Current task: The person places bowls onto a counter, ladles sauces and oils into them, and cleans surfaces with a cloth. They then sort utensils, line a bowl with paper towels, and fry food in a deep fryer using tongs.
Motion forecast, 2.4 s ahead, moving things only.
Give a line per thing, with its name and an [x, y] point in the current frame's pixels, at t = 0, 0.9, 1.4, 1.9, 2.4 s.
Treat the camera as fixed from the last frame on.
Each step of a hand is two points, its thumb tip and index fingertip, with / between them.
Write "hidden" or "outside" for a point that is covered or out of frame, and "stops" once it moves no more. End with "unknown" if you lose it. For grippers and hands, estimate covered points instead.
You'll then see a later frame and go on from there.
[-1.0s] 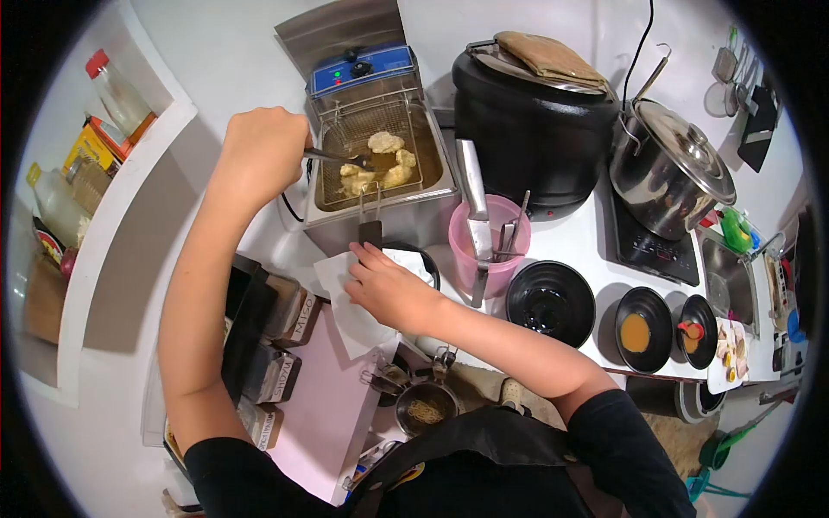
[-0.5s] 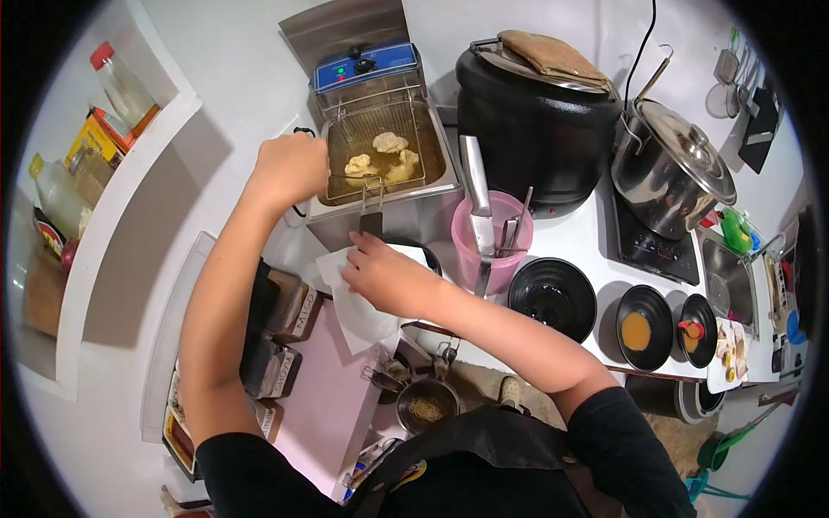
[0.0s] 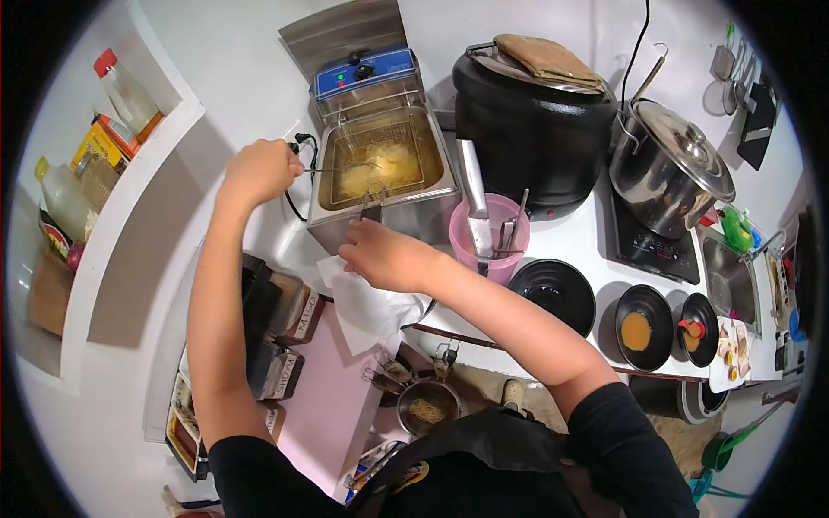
metal tongs: [324, 171] [346, 150] [336, 148] [334, 169] [370, 201]
left hand: [297, 168]/[294, 171] [332, 152]/[331, 151] [321, 148]/[317, 148] [314, 171]/[306, 173] [340, 205]/[332, 201]
right hand: [353, 272]/[354, 262] [461, 369]/[450, 340] [478, 379]/[471, 354] [517, 385]/[512, 366] [616, 380]/[616, 365]

